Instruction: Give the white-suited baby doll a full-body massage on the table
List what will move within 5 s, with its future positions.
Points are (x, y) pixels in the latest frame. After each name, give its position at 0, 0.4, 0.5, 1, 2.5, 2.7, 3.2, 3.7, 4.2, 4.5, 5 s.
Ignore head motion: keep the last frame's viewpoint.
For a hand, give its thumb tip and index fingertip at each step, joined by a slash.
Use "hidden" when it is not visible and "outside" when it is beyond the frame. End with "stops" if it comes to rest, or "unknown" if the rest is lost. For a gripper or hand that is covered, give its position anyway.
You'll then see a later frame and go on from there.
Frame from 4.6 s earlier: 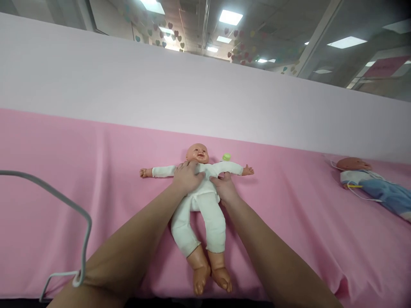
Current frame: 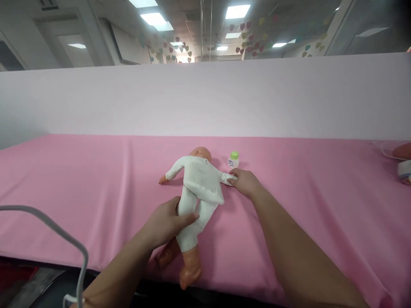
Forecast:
left hand: (195, 208)/(191, 208) (209, 214)/(209, 209) (208, 215)/(207, 208) unknown
right hand: (230, 179)/(230, 173) (205, 185)/(204, 173) (204, 188)/(201, 176) (200, 190)/(198, 180) (206, 239)/(203, 201) (202, 230)/(201, 192) (196, 220)/(198, 184) (194, 206)/(198, 177) (194, 195)/(201, 172) (198, 182)/(203, 163) (196, 178)/(201, 162)

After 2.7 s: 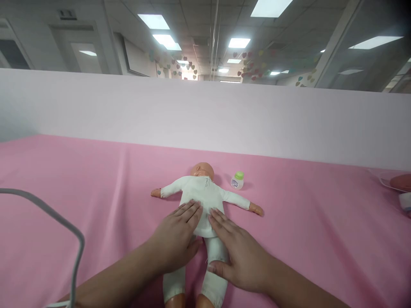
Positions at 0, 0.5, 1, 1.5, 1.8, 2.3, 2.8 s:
left hand: (196, 242)/(206, 211) (199, 236)/(206, 203) (205, 227)/(204, 196) (208, 210)/(207, 192) (206, 200)/(204, 183) (207, 194)/(204, 180) (204, 192)/(203, 179)
right hand: (209, 270)/(207, 217) (201, 255)/(204, 207) (199, 236)/(203, 199) (199, 221)/(206, 192) (204, 205)/(209, 182) (202, 200)/(206, 180) (202, 192)/(206, 178)

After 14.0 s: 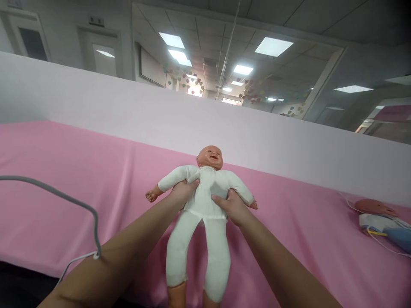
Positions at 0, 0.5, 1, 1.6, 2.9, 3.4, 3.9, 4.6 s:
left hand: (199, 180)/(197, 179) (194, 186)/(193, 189) (189, 186)/(184, 195) (190, 174)/(190, 173) (199, 171)/(198, 177) (198, 171)/(198, 177) (197, 172)/(197, 178) (202, 171)/(196, 178)
right hand: (212, 195)/(213, 188) (207, 196)/(211, 195) (212, 199)/(219, 209) (219, 187)/(218, 191) (211, 174)/(209, 180) unknown

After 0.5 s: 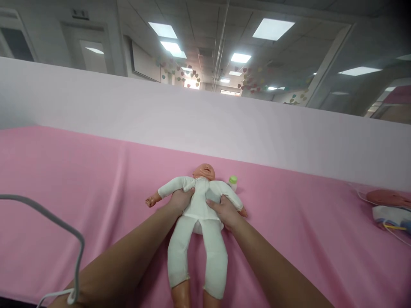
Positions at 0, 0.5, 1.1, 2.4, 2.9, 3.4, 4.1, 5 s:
left hand: (193, 188)/(192, 191) (187, 188)/(182, 199) (188, 175)/(188, 174) (198, 171)/(197, 177) (197, 171)/(197, 177) (196, 172)/(197, 178) (201, 171)/(196, 178) (200, 171)/(197, 178)
right hand: (207, 199)/(211, 197) (213, 202)/(221, 213) (220, 188)/(220, 192) (211, 173)/(209, 179) unknown

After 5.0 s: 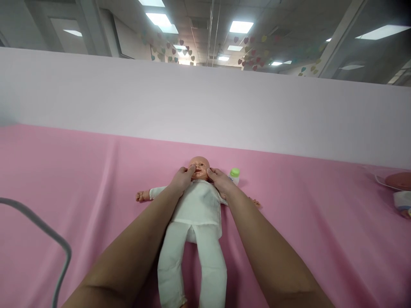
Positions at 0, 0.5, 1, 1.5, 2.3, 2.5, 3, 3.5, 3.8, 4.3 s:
left hand: (194, 165)/(192, 172) (193, 164)/(191, 172) (198, 166)/(195, 163) (193, 166)/(195, 165) stops

